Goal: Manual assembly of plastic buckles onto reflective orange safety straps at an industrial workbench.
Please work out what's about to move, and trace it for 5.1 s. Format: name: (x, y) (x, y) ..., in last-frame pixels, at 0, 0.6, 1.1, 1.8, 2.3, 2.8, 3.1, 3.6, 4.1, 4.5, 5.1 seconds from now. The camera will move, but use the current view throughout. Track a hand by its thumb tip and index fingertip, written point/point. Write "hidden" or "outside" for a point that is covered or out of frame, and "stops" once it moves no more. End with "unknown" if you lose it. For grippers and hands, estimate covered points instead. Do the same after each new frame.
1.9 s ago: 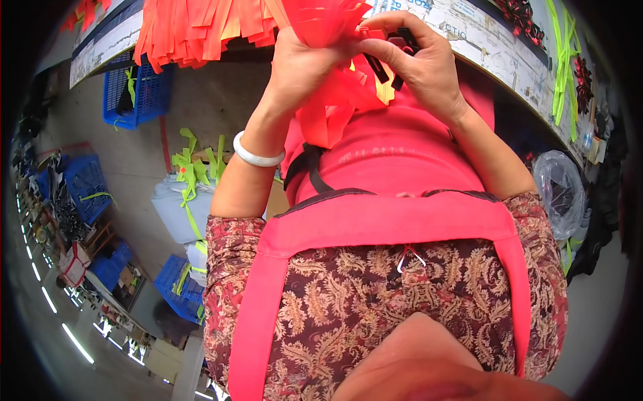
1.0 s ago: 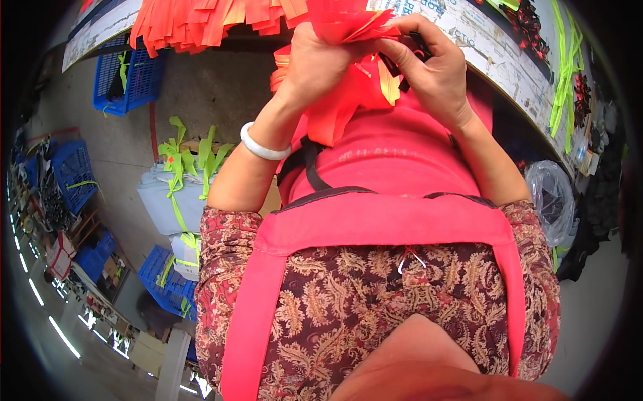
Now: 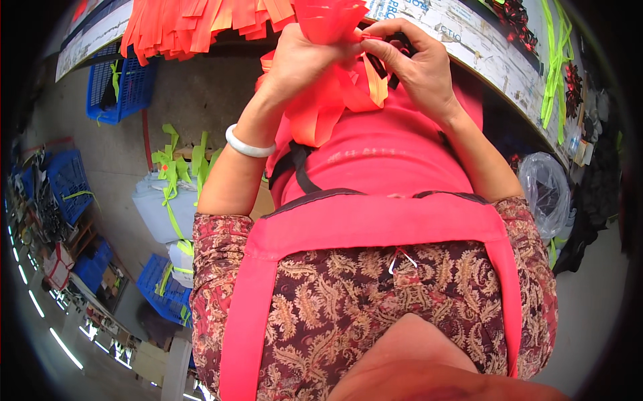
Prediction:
bundle of orange straps: (327, 70) (379, 76) (377, 79) (372, 74) (370, 71) (367, 70) (372, 77) (349, 64) (317, 72) (315, 59) (309, 34)
black plastic pull buckle: (376, 64) (417, 60) (413, 63) (415, 68) (407, 67) (406, 70) (415, 73) (402, 61) hidden hidden hidden
handful of black plastic buckles: (401, 44) (437, 44) (432, 47) (446, 56) (444, 64) (445, 67) (452, 63) (434, 51) hidden hidden hidden
orange strap: (378, 86) (405, 89) (402, 89) (405, 94) (402, 91) (399, 93) (400, 95) (395, 19) outside hidden hidden
left hand: (356, 44)/(360, 33) (406, 47)/(412, 50) (401, 45)/(409, 52) (409, 45)/(409, 43) (411, 44)/(412, 39) (407, 42)/(408, 35) (418, 57)/(418, 44) (383, 31)/(381, 25) (317, 28)/(326, 28) (330, 8)/(329, 11) outside
right hand: (370, 41)/(367, 32) (418, 36)/(418, 43) (414, 38)/(417, 44) (425, 44)/(421, 47) (416, 55)/(417, 54) (415, 58)/(414, 57) (428, 54)/(427, 53) (407, 46)/(408, 43) unknown

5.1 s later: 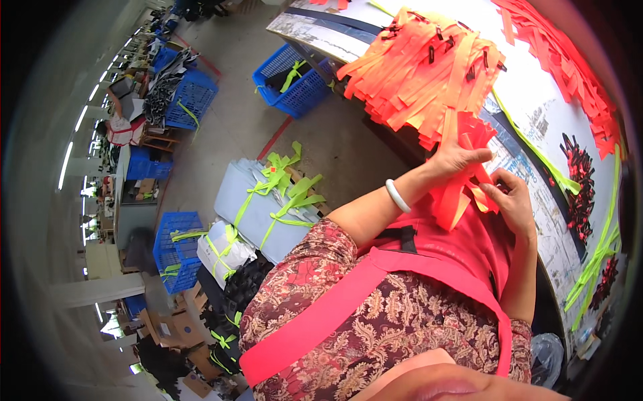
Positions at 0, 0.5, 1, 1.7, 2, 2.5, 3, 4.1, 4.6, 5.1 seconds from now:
bundle of orange straps: (459, 170) (457, 177) (462, 192) (469, 195) (470, 195) (469, 200) (459, 195) (463, 199) (464, 204) (462, 208)
black plastic pull buckle: hidden hidden hidden hidden hidden hidden (484, 203) (500, 205) (496, 196) hidden
handful of black plastic buckles: hidden hidden hidden hidden hidden hidden (501, 205) (521, 204) (519, 211) (516, 215)
left hand: (489, 150)/(484, 146) (483, 164)/(482, 153) (487, 192)/(488, 184) (496, 195)/(499, 186) (495, 197)/(494, 195) (492, 203)/(491, 198) (483, 199)/(483, 197) (489, 200)/(490, 199) (490, 199)/(491, 200) (490, 205)/(491, 204)
right hand: (486, 186)/(491, 190) (472, 191)/(474, 189) (494, 186)/(496, 193) (494, 192)/(488, 195) (502, 173)/(497, 170) (501, 177)/(494, 173) (499, 188)/(487, 196) (515, 196)/(503, 195) (505, 201)/(499, 196) (500, 210)/(500, 200)

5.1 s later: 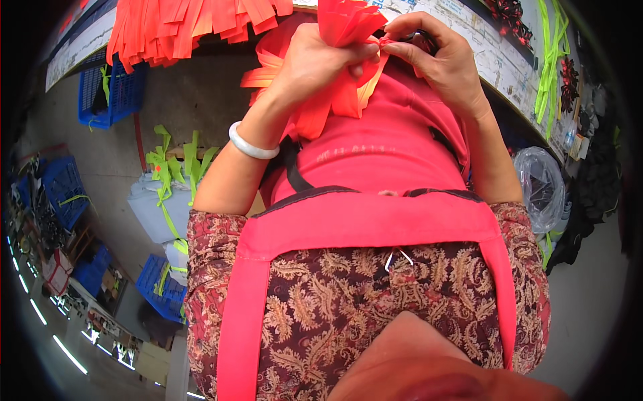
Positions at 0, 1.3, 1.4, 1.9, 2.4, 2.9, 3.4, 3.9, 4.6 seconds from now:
bundle of orange straps: (334, 75) (305, 72) (306, 71) (306, 72) (304, 70) (315, 69) (317, 70) (318, 73) (312, 67)
handful of black plastic buckles: (422, 42) (417, 39) (416, 40) (411, 44) (408, 41) (406, 37) (395, 46) stops
orange strap: (371, 80) (356, 91) (358, 90) (355, 93) (359, 91) (357, 86) (352, 88) (360, 89) (363, 81)
left hand: (372, 48)/(374, 46) (342, 33)/(347, 30) (343, 34)/(349, 33) (346, 39)/(349, 36) (342, 38)/(347, 29) (345, 42)/(345, 34) (345, 44)/(353, 28) (350, 43)/(360, 28) (350, 40)/(355, 27)
right hand: (393, 46)/(385, 33) (380, 39)/(376, 40) (379, 38)/(373, 38) (375, 52)/(375, 56) (367, 44)/(365, 50) (369, 30)/(365, 21) (360, 44)/(361, 33) (363, 40)/(363, 30) (364, 43)/(365, 36)

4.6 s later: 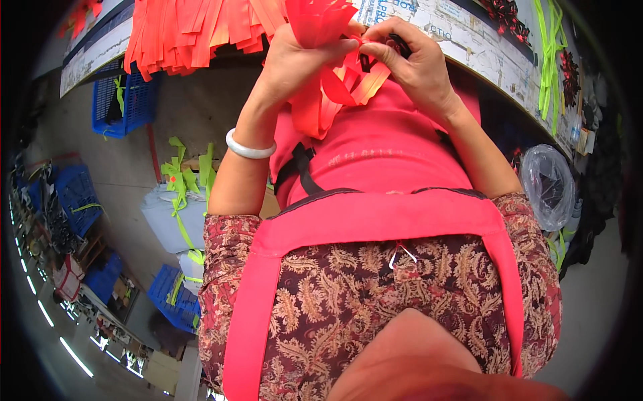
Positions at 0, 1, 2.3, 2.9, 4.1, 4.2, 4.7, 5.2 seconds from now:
bundle of orange straps: (321, 72) (326, 67) (313, 77) (329, 61) (302, 44) (310, 50) (325, 61) (341, 61)
handful of black plastic buckles: (399, 45) hidden hidden hidden (382, 0) (385, 2) (377, 29) hidden
orange strap: (370, 83) outside (212, 12) hidden hidden hidden hidden hidden
orange strap: hidden hidden hidden hidden (338, 48) (342, 51) (348, 68) (358, 73)
left hand: (355, 45)/(358, 33) (355, 32)/(360, 28) (334, 41)/(337, 40) (349, 23)/(348, 16) (330, 7)/outside (342, 17)/(336, 5) (350, 27)/(349, 19) (356, 34)/(356, 26)

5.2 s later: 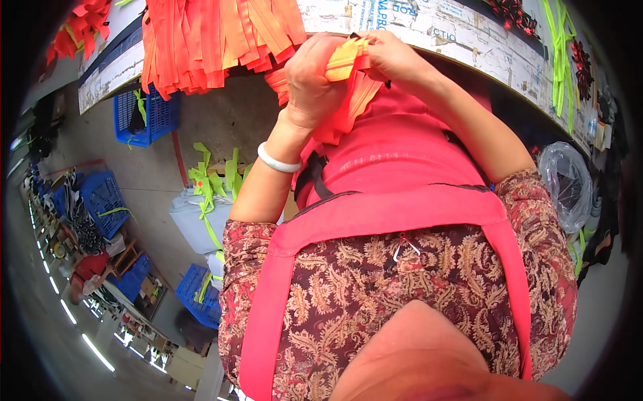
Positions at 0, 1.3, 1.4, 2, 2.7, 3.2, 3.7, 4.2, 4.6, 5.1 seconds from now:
bundle of orange straps: (340, 80) (324, 88) (323, 91) (322, 96) (326, 98) (325, 101) (322, 91) (307, 94) (308, 97) (305, 101)
black plastic pull buckle: hidden (379, 35) (363, 47) (366, 48) (357, 54) (355, 56) (380, 69) (367, 85) (370, 89) (363, 102)
handful of black plastic buckles: hidden (402, 33) (399, 37) (402, 41) (393, 47) (391, 54) (392, 49) (399, 54) (401, 56) (394, 58)
orange strap: (357, 90) (367, 89) (366, 90) (363, 91) (361, 97) (360, 100) (362, 99) (349, 106) (349, 110) (345, 117)
left hand: (350, 52)/(350, 45) (348, 58)/(347, 41) (348, 57)/(348, 45) (342, 61)/(339, 53) (345, 63)/(346, 53) (350, 64)/(351, 57) (341, 57)/(339, 38) (337, 64)/(339, 58) (336, 67)/(341, 62) (337, 73)/(339, 69)
right hand: (344, 48)/(349, 61) (374, 35)/(370, 39) (368, 45)/(363, 46) (370, 56)/(362, 47) (367, 48)/(358, 49) (361, 56)/(358, 55) (363, 51)/(358, 52) (365, 66)/(360, 59) (364, 70)/(367, 69) (362, 81)/(369, 82)

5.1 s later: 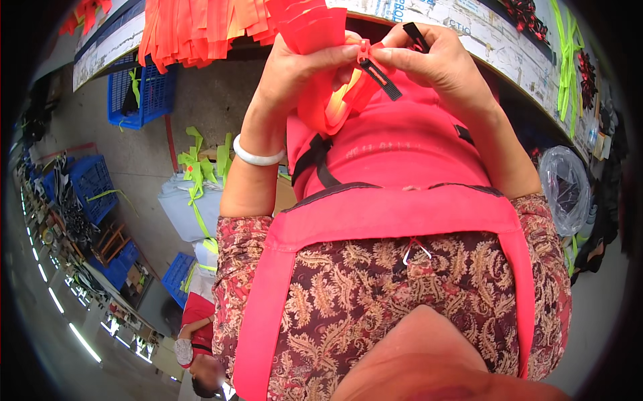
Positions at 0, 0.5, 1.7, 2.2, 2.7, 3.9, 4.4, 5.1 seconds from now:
bundle of orange straps: (316, 72) (321, 70) (334, 77) (330, 80) (331, 80) (336, 82) (335, 86) (321, 80)
black plastic pull buckle: (380, 78) (384, 57) (380, 80) (378, 84) (375, 82) (378, 84) (379, 90) (358, 73)
handful of black plastic buckles: (416, 37) (416, 31) (410, 55) (407, 56) (408, 57) (411, 60) (408, 60) (405, 57)
orange strap: (360, 92) (363, 84) (359, 88) (355, 91) (355, 91) (358, 95) (357, 98) (346, 94)
left hand: (355, 46)/(357, 42) (354, 35)/(354, 30) (363, 58)/(367, 45) (360, 60)/(364, 48) (358, 57)/(361, 41) (364, 62)/(369, 47) (366, 68)/(371, 54) (341, 45)/(345, 34)
right hand: (382, 56)/(387, 59) (378, 35)/(374, 35) (368, 57)/(371, 44) (366, 60)/(369, 47) (366, 60)/(370, 44) (370, 63)/(374, 51) (368, 67)/(373, 53) (374, 69)/(373, 68)

